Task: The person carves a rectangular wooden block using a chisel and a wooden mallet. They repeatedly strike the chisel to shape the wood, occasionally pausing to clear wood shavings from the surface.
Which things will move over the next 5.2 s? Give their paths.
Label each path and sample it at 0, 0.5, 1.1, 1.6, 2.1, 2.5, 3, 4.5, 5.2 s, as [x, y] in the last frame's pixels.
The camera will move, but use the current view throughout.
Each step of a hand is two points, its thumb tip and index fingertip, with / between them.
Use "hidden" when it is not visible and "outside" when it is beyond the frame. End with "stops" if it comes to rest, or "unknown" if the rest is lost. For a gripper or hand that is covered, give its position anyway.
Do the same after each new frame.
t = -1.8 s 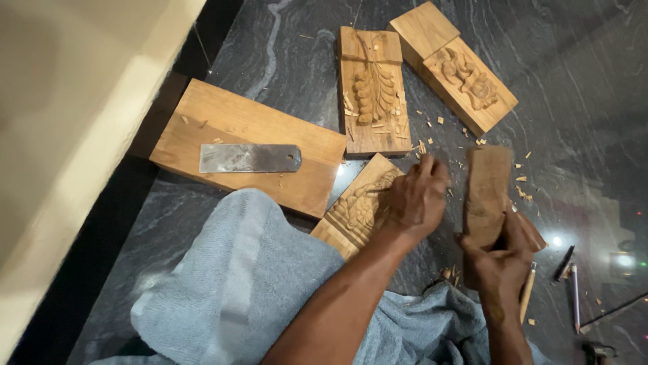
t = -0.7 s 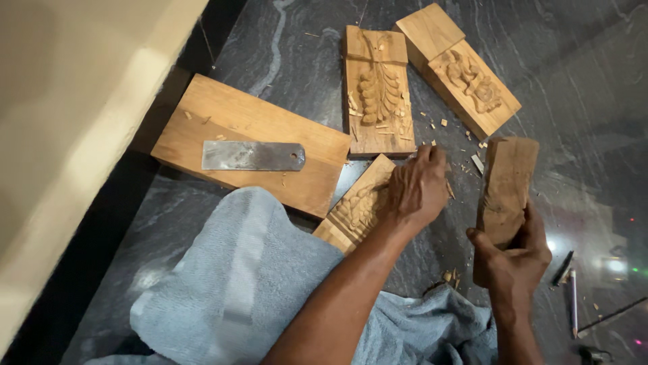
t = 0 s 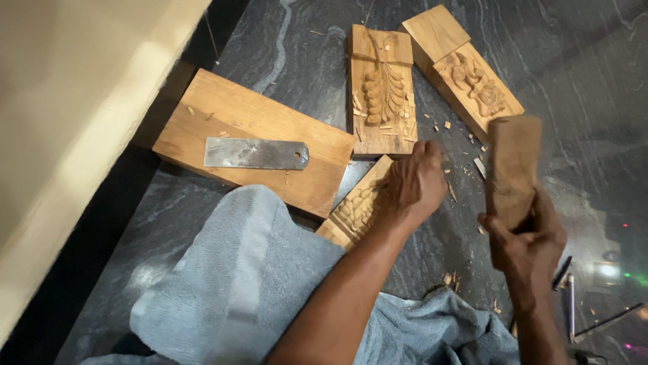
wooden block mallet: [512, 180] [508, 181] [486, 169] [478, 165] [503, 218] [459, 276] [454, 274] [501, 280] [501, 300]
small chisel with dark handle: [431, 151] [431, 149] [429, 148] [427, 144] [443, 176] [457, 205] [363, 137] [343, 230] [403, 169]
small pale carved wooden block: [361, 206] [361, 206] [361, 206] [361, 206] [361, 206] [361, 206] [361, 206] [396, 254] [394, 236]
left hand: [435, 161]/[434, 158] [427, 159]/[432, 157] [429, 156]/[427, 155] [429, 156]/[424, 150] [483, 199]/[477, 186] [486, 210]/[493, 199] [372, 116]/[373, 119] [379, 287]/[410, 227] [409, 180]/[417, 168]
right hand: [484, 218]/[521, 182] [486, 217]/[519, 181] [471, 205]/[504, 159] [469, 197]/[496, 158] [483, 246]/[501, 219] [441, 292]/[449, 270] [440, 302]/[464, 274] [477, 301]/[517, 280] [411, 315]/[425, 261]

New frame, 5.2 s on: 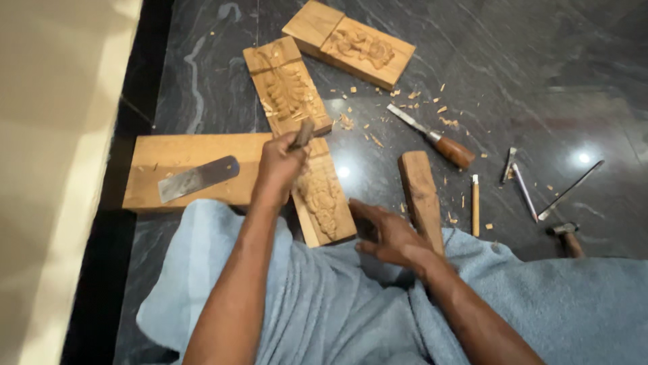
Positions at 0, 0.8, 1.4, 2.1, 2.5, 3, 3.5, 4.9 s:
wooden block mallet: [422, 201] [425, 199] [418, 199] [418, 199] [417, 198] [437, 177] [415, 136] [397, 146]
small chisel with dark handle: [300, 142] [337, 161] [343, 158] [325, 146] [335, 167] [346, 164] [352, 166] [351, 167]
left hand: [308, 148]/[311, 136] [342, 158]/[344, 159] [343, 164]/[351, 156] [333, 163]/[328, 170] [341, 188]/[336, 190] [345, 184]/[342, 184] [344, 188]/[345, 183] [344, 190]/[343, 188]
right hand: [359, 247]/[352, 201] [418, 234]/[444, 203] [361, 192]/[353, 190] [410, 194]/[418, 183] [411, 228]/[440, 189] [432, 208]/[441, 189] [409, 176]/[428, 134] [408, 179]/[416, 137]

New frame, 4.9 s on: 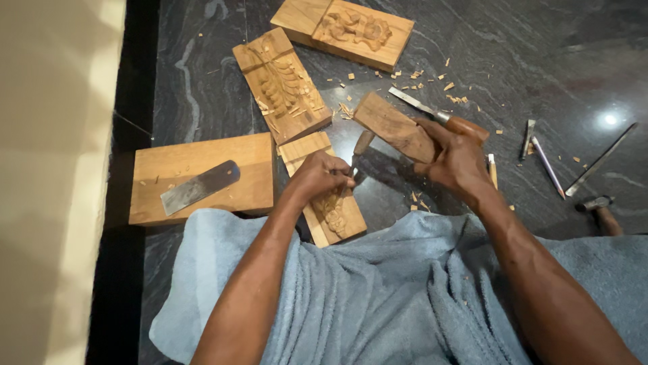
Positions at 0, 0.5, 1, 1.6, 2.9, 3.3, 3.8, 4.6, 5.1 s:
wooden block mallet: [402, 132] [406, 130] [413, 124] [414, 133] [418, 147] [402, 154] [401, 152] [397, 157] [395, 165]
right hand: [418, 166]/[424, 120] [415, 163]/[419, 114] [422, 169]/[427, 119] [423, 170]/[431, 118] [429, 174]/[441, 131] [423, 178]/[430, 135] [419, 174]/[426, 139] [421, 180]/[426, 139] [423, 181]/[430, 138]

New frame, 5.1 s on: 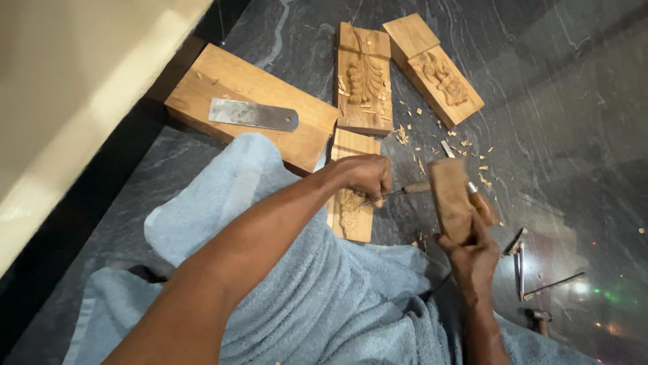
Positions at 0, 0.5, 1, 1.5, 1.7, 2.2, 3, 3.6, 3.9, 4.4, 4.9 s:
wooden block mallet: [452, 206] [460, 204] [455, 203] [449, 211] [450, 215] [459, 220] [484, 228] [475, 220] [475, 200] [474, 209] [473, 202]
small chisel with dark handle: [399, 192] [399, 193] [399, 191] [396, 194] [395, 195] [394, 197] [396, 168] [396, 179] [398, 185] stops
left hand: [378, 205]/[376, 200] [378, 207]/[375, 201] [376, 206]/[374, 202] [374, 206]/[376, 201] [375, 206]/[379, 201] [373, 208]/[375, 203] [379, 188]/[378, 183] [377, 197]/[377, 190] [377, 196]/[380, 189] [378, 195]/[378, 191] [375, 194]/[376, 192]
right hand: [442, 232]/[467, 203] [441, 234]/[467, 204] [440, 235]/[462, 207] [439, 237]/[464, 211] [440, 242]/[463, 215] [440, 251]/[468, 223] [461, 254]/[480, 231] [454, 247]/[474, 222] [453, 229]/[475, 201] [453, 236]/[470, 211] [451, 230]/[476, 203]

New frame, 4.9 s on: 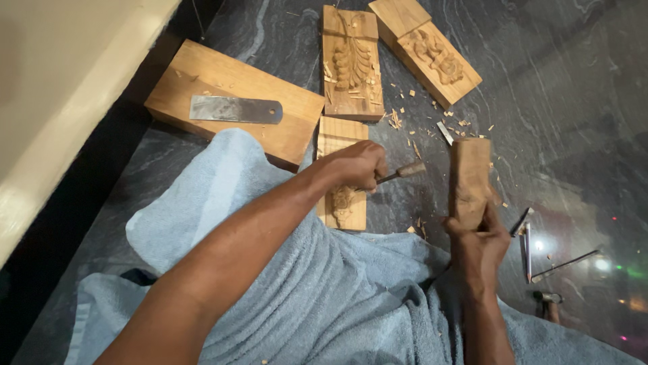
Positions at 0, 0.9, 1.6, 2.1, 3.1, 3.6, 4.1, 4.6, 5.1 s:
wooden block mallet: [470, 190] [460, 195] [445, 200] [451, 200] [440, 218] [449, 217] [469, 218] [460, 213] [455, 209]
small chisel with dark handle: [393, 176] [391, 181] [391, 185] [390, 184] [388, 194] [389, 193] [396, 141] [383, 161] [389, 179]
left hand: [369, 186]/[370, 184] [366, 187]/[380, 180] [364, 192]/[367, 185] [363, 193]/[366, 185] [362, 196]/[368, 187] [361, 196]/[368, 188] [386, 165]/[383, 164] [369, 182]/[367, 172] [368, 189]/[371, 184]
right hand: [448, 220]/[473, 190] [440, 225]/[458, 200] [438, 230]/[462, 201] [439, 231]/[461, 202] [433, 245]/[443, 223] [431, 253]/[450, 222] [453, 248]/[468, 225] [445, 244]/[458, 218] [444, 241]/[462, 212]

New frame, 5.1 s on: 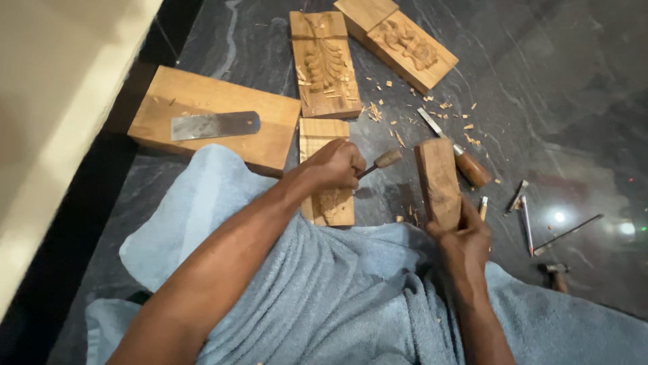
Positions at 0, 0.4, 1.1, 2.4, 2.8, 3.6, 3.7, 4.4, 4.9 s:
small chisel with dark handle: [371, 169] [370, 175] [362, 144] [326, 141] [319, 147] [322, 152] [326, 152] [334, 159] [334, 160]
left hand: [352, 183]/[354, 177] [350, 183]/[353, 179] [353, 166]/[349, 165] [338, 154]/[339, 156] [330, 152]/[334, 151] [329, 146]/[331, 141] [330, 150]/[329, 145] [341, 161]/[339, 152] [341, 161]/[339, 153]
right hand: [432, 223]/[448, 192] [424, 221]/[453, 191] [426, 218]/[451, 189] [421, 221]/[446, 192] [419, 218]/[447, 190] stops

